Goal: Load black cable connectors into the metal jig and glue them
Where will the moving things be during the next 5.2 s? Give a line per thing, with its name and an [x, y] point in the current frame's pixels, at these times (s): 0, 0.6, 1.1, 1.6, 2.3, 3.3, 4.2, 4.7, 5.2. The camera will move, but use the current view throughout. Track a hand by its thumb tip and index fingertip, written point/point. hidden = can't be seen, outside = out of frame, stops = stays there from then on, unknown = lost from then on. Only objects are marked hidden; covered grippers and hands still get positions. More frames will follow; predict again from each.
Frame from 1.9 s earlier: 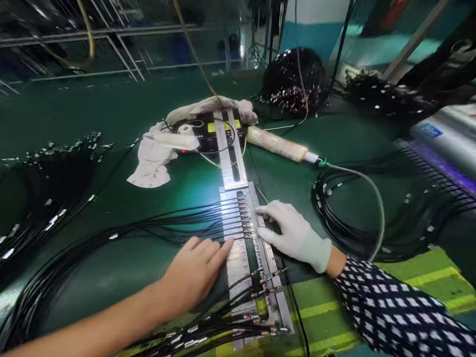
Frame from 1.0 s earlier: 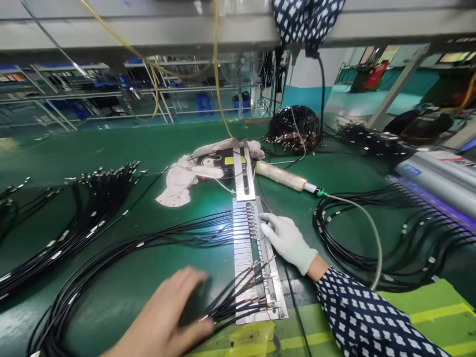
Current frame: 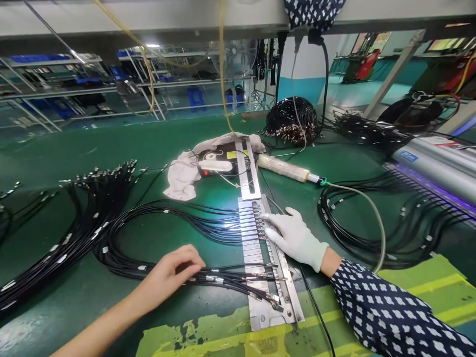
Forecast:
looped bunch of black cables: [115, 238] [169, 203] [219, 176] [226, 172] [227, 175] [214, 184] [207, 189] [223, 182] [204, 197]
left hand: [201, 265]/[203, 274] [240, 250]/[250, 249] [241, 247]/[254, 239] [240, 248]/[255, 239] [238, 247]/[251, 241] [229, 257]/[249, 241] [247, 251]/[249, 253] [241, 253]/[258, 246] [234, 276]/[241, 275]
right hand: [268, 229]/[262, 218] [280, 220]/[275, 214] [281, 219]/[275, 215] [280, 221]/[274, 217] [281, 221]/[275, 219] [279, 219]/[274, 217] [283, 227]/[277, 225] [282, 225]/[276, 224] [285, 233]/[278, 230]

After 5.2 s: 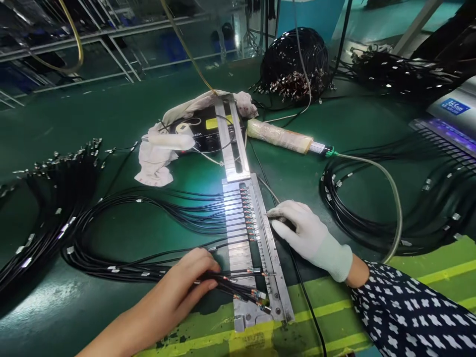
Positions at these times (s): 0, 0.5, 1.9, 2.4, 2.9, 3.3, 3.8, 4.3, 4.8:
looped bunch of black cables: [78, 232] [80, 230] [88, 228] [84, 229] [91, 225] [97, 222] [98, 220] [85, 233] [89, 228]
left hand: [213, 280]/[222, 277] [191, 271]/[199, 268] [222, 278]/[236, 260] [208, 297]/[214, 301] [218, 276]/[236, 266] [206, 268]/[238, 256] [210, 273]/[233, 256] [209, 300]/[218, 305] [218, 274]/[227, 269]
right hand: [277, 223]/[268, 220] [275, 221]/[267, 219] [275, 228]/[269, 228] [275, 232]/[269, 233] [275, 233]/[269, 233] [275, 233]/[268, 232] [274, 230]/[269, 232] [277, 238]/[272, 238] [277, 235]/[271, 235]

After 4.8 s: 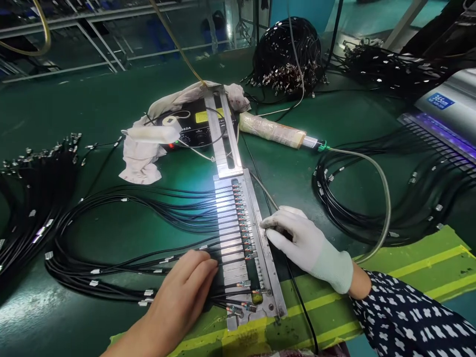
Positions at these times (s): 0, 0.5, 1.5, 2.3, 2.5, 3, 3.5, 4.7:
slotted metal jig: [237, 206] [237, 206] [237, 206] [237, 206] [237, 206] [234, 200] [232, 196] [232, 196]
looped bunch of black cables: [59, 232] [62, 230] [48, 242] [66, 233] [65, 233] [41, 248] [38, 245] [46, 244]
left hand: [210, 273]/[219, 267] [200, 280]/[226, 260] [210, 279]/[221, 273] [208, 282]/[227, 269] [201, 288]/[225, 269] [211, 289]/[218, 279] [219, 268]/[233, 259] [212, 287]/[220, 281]
right hand: [270, 230]/[263, 231] [268, 229]/[263, 231] [268, 230]/[263, 231] [269, 230]/[263, 230] [269, 230]/[262, 227] [256, 224]/[246, 211] [261, 222]/[255, 213] [262, 237]/[257, 225]

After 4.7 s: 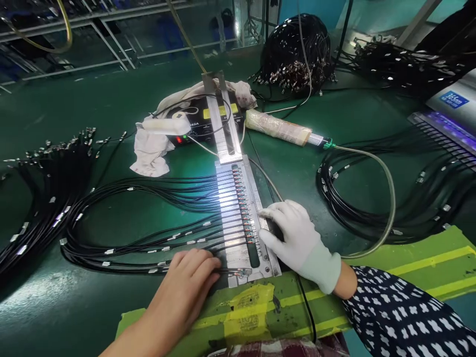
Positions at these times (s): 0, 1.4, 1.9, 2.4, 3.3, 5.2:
looped bunch of black cables: [71, 222] [85, 216] [72, 224] [77, 221] [86, 217] [61, 199]
left hand: [216, 273]/[223, 268] [214, 268]/[234, 253] [206, 293]/[214, 293] [223, 271]/[233, 262] [219, 274]/[241, 259] unknown
right hand: [265, 229]/[261, 218] [266, 227]/[262, 217] [265, 227]/[260, 218] [266, 227]/[261, 218] [265, 226]/[262, 216] [309, 132]/[306, 132]

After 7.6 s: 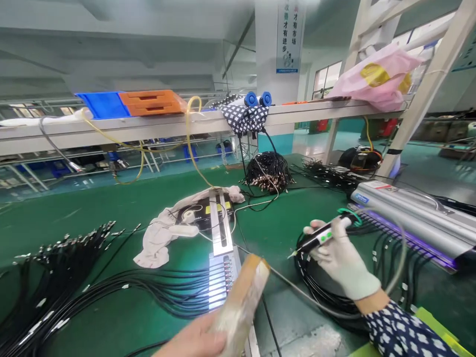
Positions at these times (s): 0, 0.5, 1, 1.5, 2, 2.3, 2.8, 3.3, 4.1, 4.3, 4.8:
glue syringe with hose: [321, 236] [313, 249] [286, 200] [263, 245] [260, 264] stops
right hand: [327, 225]/[309, 231] [315, 239]/[302, 250] [266, 197]/[263, 203] [240, 253]/[243, 251] [242, 271]/[236, 260] [241, 269]/[235, 259] [242, 268]/[235, 259] stops

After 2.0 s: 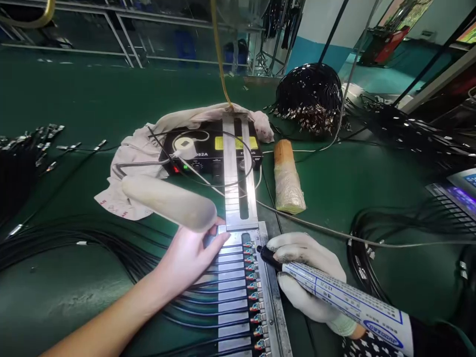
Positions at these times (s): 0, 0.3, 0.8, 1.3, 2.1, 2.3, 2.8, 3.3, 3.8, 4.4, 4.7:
right hand: [282, 275]/[277, 263] [281, 274]/[277, 261] [283, 273]/[277, 263] [284, 273]/[278, 263] [282, 262]/[276, 255] [281, 264]/[277, 257] [283, 266]/[278, 259] [280, 261]/[277, 254] [279, 265]/[277, 256] [281, 267]/[278, 259] [281, 263]/[276, 257]

